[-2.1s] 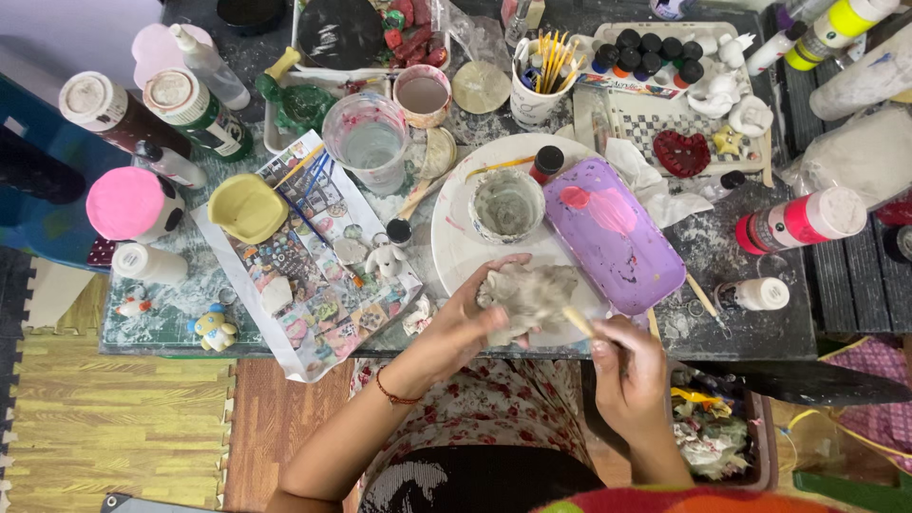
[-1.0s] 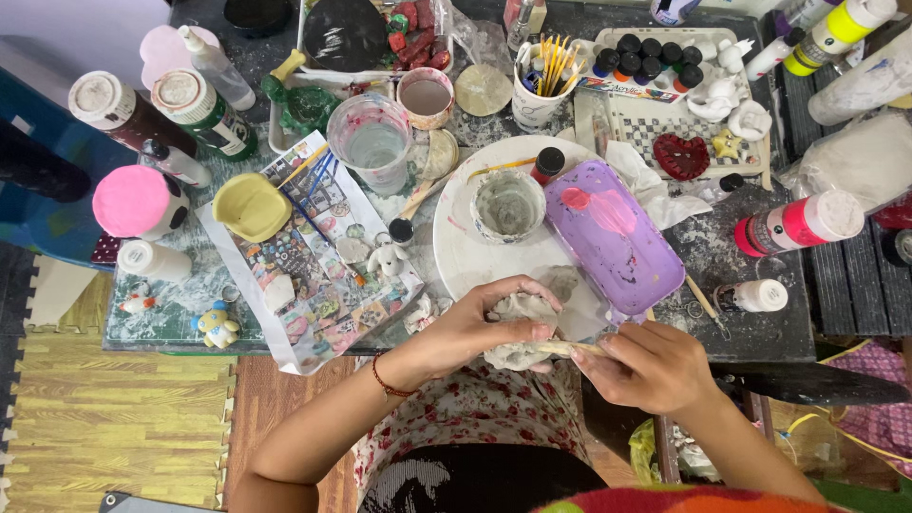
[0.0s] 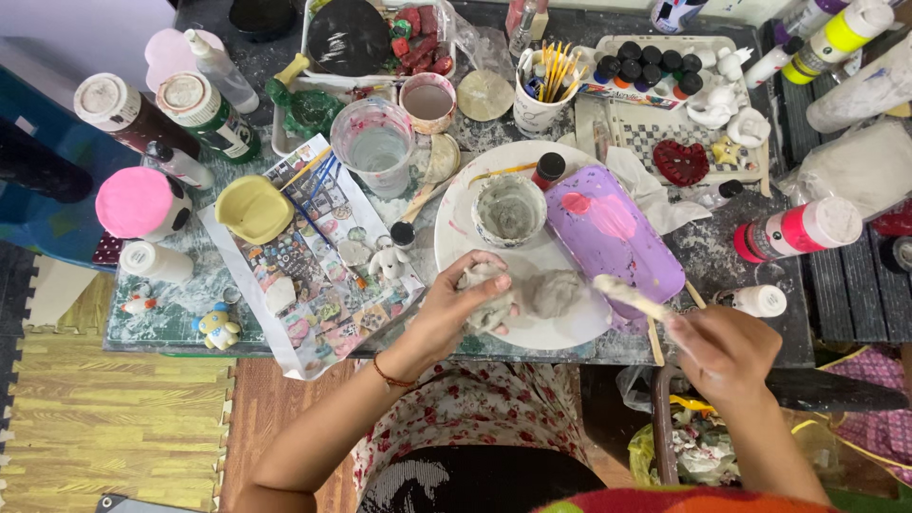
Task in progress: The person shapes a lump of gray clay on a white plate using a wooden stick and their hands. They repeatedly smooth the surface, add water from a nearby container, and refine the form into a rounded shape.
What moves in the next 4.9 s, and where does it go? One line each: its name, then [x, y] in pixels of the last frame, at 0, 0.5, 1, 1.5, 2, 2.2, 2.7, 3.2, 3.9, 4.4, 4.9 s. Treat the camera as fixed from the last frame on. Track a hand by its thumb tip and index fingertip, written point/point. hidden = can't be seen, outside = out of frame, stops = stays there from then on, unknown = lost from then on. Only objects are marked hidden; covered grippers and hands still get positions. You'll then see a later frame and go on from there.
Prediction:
gray clay lump: [484, 295] [498, 283] [508, 289] [507, 292] [480, 233] stops
flat wooden craft stick: [641, 302] [649, 248] [613, 256] [630, 248] [630, 245] [617, 251] [678, 279] [658, 292] [596, 299] [606, 306] [606, 308]
clay-smeared blue and white cup: [509, 211] [509, 211] [509, 211] [509, 211] [509, 211] [509, 211] [521, 191] [457, 263] [445, 353] [446, 353] [445, 344]
left hand: [502, 282]/[505, 271] [495, 287]/[503, 250] [516, 316]/[524, 250] [525, 314]/[507, 261] [495, 268]/[466, 232] [504, 245]/[478, 171] [528, 233]/[509, 150] [417, 279]/[468, 207] [393, 325]/[496, 294] [387, 329]/[489, 292] [377, 327]/[475, 289]
right hand: [666, 319]/[672, 321] [677, 282]/[683, 264] [628, 284]/[634, 265] [650, 281]/[655, 262] [653, 281]/[648, 258] [647, 286]/[649, 271] [693, 289]/[682, 273] [701, 286]/[681, 286] [628, 321]/[634, 304] [639, 325]/[643, 313] [631, 330]/[645, 323]

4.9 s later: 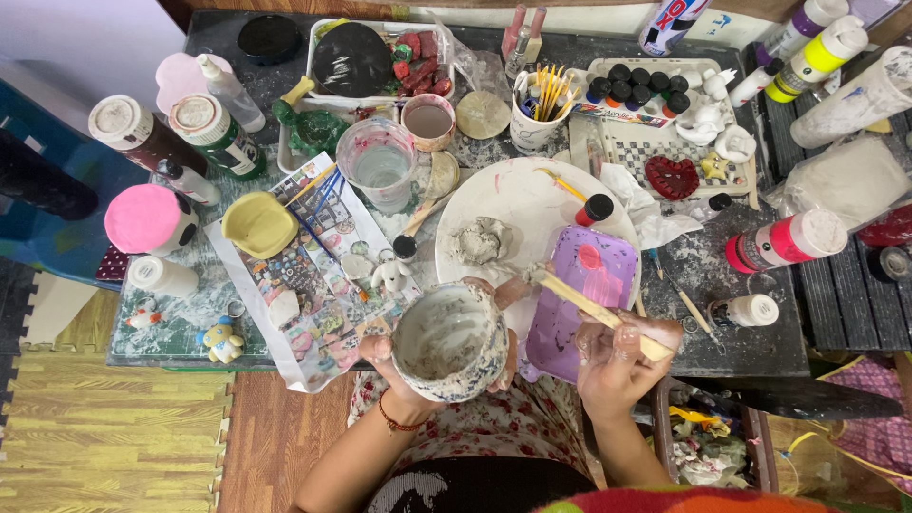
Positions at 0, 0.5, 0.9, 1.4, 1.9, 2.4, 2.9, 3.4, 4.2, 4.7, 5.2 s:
flat wooden craft stick: [601, 313] [652, 297] [576, 294] [566, 290] [565, 287] [569, 297] [573, 299] [577, 305] [572, 296] [569, 291] [515, 301]
clay-smeared blue and white cup: [450, 342] [441, 337] [461, 343] [459, 337] [454, 327] [460, 336] [462, 354] [466, 368] [444, 320] [436, 300] [411, 276]
left hand: [383, 331]/[476, 296] [377, 329]/[493, 293] [393, 328]/[497, 299] [386, 330]/[499, 301] [378, 317]/[490, 288] [375, 325]/[492, 297] [382, 354]/[500, 307] [393, 369]/[482, 310] [380, 319]/[459, 279] [379, 283]/[472, 283] [355, 269]/[440, 241]
right hand: [626, 334]/[639, 328] [645, 327]/[664, 323] [574, 311]/[589, 302] [575, 309]/[587, 300] [580, 311]/[588, 302] [585, 312]/[595, 299] [593, 301]/[597, 292] [602, 299]/[611, 298] [594, 288]/[616, 252] [527, 296]/[523, 263] [503, 256]/[496, 230]

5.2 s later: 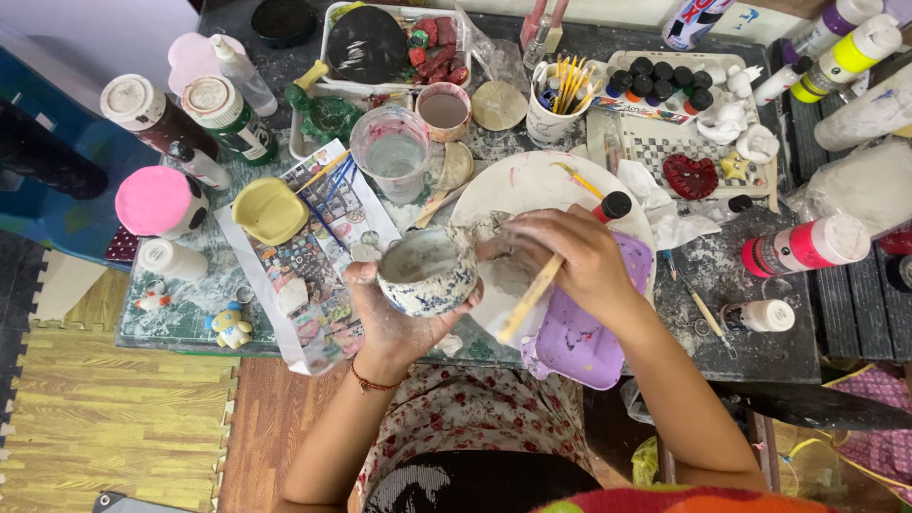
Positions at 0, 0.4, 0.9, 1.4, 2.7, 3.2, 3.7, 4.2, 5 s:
flat wooden craft stick: [530, 298] [509, 263] [611, 231] [546, 303] [536, 299] [522, 315] [508, 335] [513, 305] [467, 322]
clay-smeared blue and white cup: [428, 271] [424, 264] [452, 280] [465, 290] [489, 286] [476, 279] [473, 285] [464, 283] [453, 287]
left hand: [368, 260]/[455, 234] [386, 275]/[427, 228] [417, 301]/[440, 235] [465, 290]/[480, 247] [499, 282]/[508, 243] [477, 284]/[491, 232] [479, 298]/[495, 239] [462, 287]/[487, 239] [409, 245]/[486, 245]
right hand: [519, 252]/[514, 225] [516, 237]/[506, 218] [603, 265]/[613, 253] [595, 324]/[573, 295] [569, 324]/[539, 294] [557, 334]/[539, 310] [530, 353]/[515, 334] [558, 337]/[533, 309] [509, 361]/[489, 334]

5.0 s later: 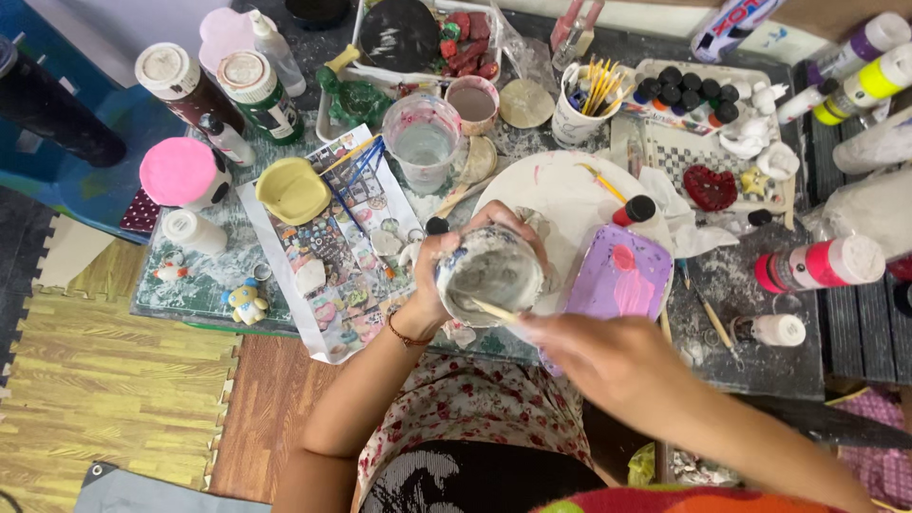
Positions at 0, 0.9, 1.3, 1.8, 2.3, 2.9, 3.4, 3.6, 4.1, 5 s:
flat wooden craft stick: [499, 312] [519, 277] [518, 292] [544, 290] [532, 296] [517, 321] [557, 327] [564, 328] [653, 294] [631, 282]
clay-smeared blue and white cup: [489, 276] [509, 267] [514, 269] [512, 274] [507, 264] [495, 276] [480, 291] [442, 251] [539, 176] [545, 198]
left hand: [451, 231]/[522, 238] [478, 211]/[534, 234] [492, 223]/[553, 234] [490, 242]/[550, 235] [491, 246]/[540, 225] [478, 295]/[527, 251] [479, 351]/[501, 279] [402, 280]/[418, 215] [567, 226]/[529, 129] [551, 240]/[543, 143]
right hand: [537, 353]/[522, 325] [579, 318]/[537, 283] [594, 340]/[541, 300] [608, 339]/[565, 296] [579, 330]/[546, 286] [545, 341]/[532, 324] [592, 350]/[559, 320] [595, 339]/[578, 336] [671, 313]/[657, 307] [648, 302]/[639, 295]

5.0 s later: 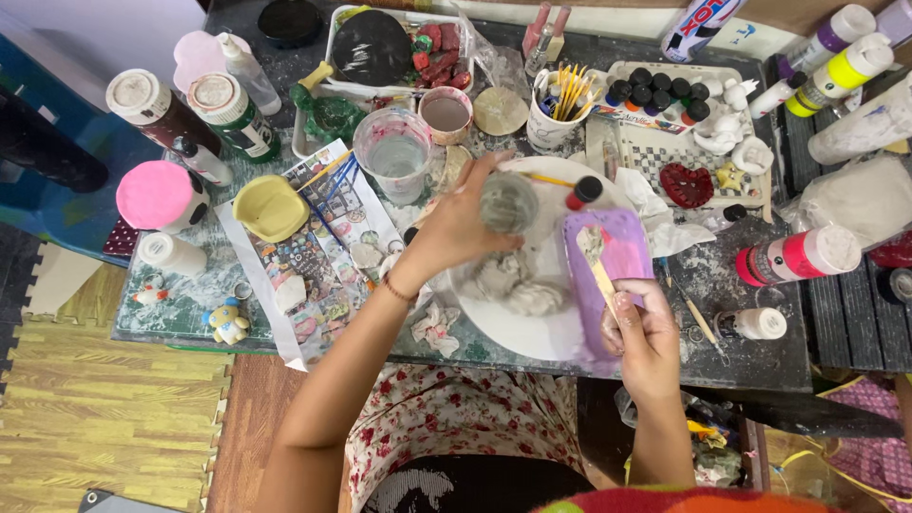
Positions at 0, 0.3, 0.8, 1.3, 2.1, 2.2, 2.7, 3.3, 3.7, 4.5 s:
flat wooden craft stick: [603, 281] [603, 287] [608, 286] [631, 289] [607, 303] [605, 303] [601, 304] stops
clay-smeared blue and white cup: [504, 204] [503, 221] stops
left hand: [520, 244]/[504, 149] [505, 274]/[534, 186] [530, 248]/[531, 241] [534, 245]/[533, 242] [529, 306]/[528, 294] [519, 310]/[524, 293] [503, 316]/[522, 295] [503, 319]/[532, 313] [509, 325]/[533, 313] [526, 311]/[537, 289]
right hand: [620, 300]/[612, 293] [620, 308]/[612, 300] [625, 309]/[618, 301] [643, 312]/[638, 304] [623, 325]/[617, 317] [622, 325]/[616, 318] [617, 327]/[611, 319] stops

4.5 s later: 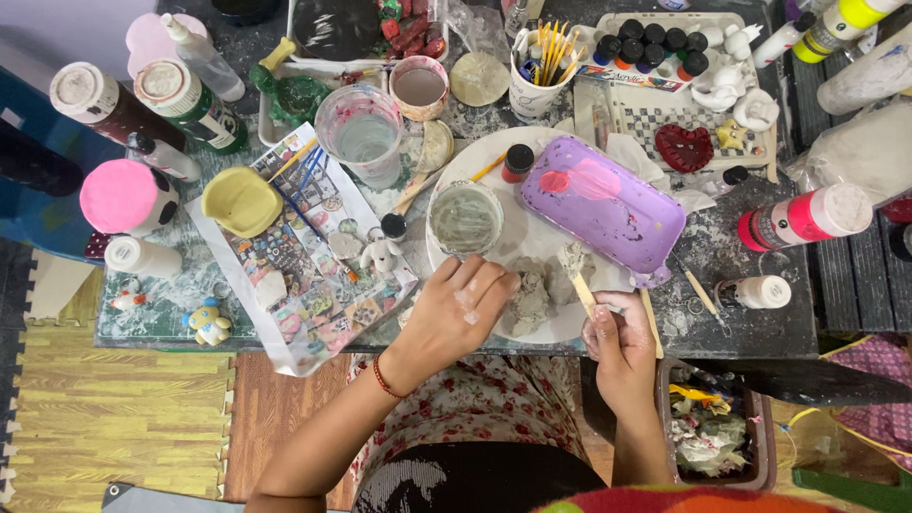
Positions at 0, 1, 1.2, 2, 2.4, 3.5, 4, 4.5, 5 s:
flat wooden craft stick: [583, 289] [580, 292] [580, 292] [574, 317] [570, 332] [574, 306] [567, 302] [570, 306] [571, 310]
left hand: [501, 301]/[510, 278] [515, 294]/[523, 270] [512, 294]/[519, 272] [568, 301]/[546, 235] [553, 304]/[534, 247] [500, 289]/[485, 278] [502, 338]/[519, 315] [484, 338]/[514, 314] [490, 317]/[481, 285]
right hand: [600, 313]/[594, 303] [595, 313]/[589, 305] [597, 313]/[590, 304] [589, 337]/[586, 321] [591, 358]/[586, 341] [597, 341]/[596, 326] [594, 331]/[588, 319] [597, 335]/[593, 324] [599, 337]/[589, 331]

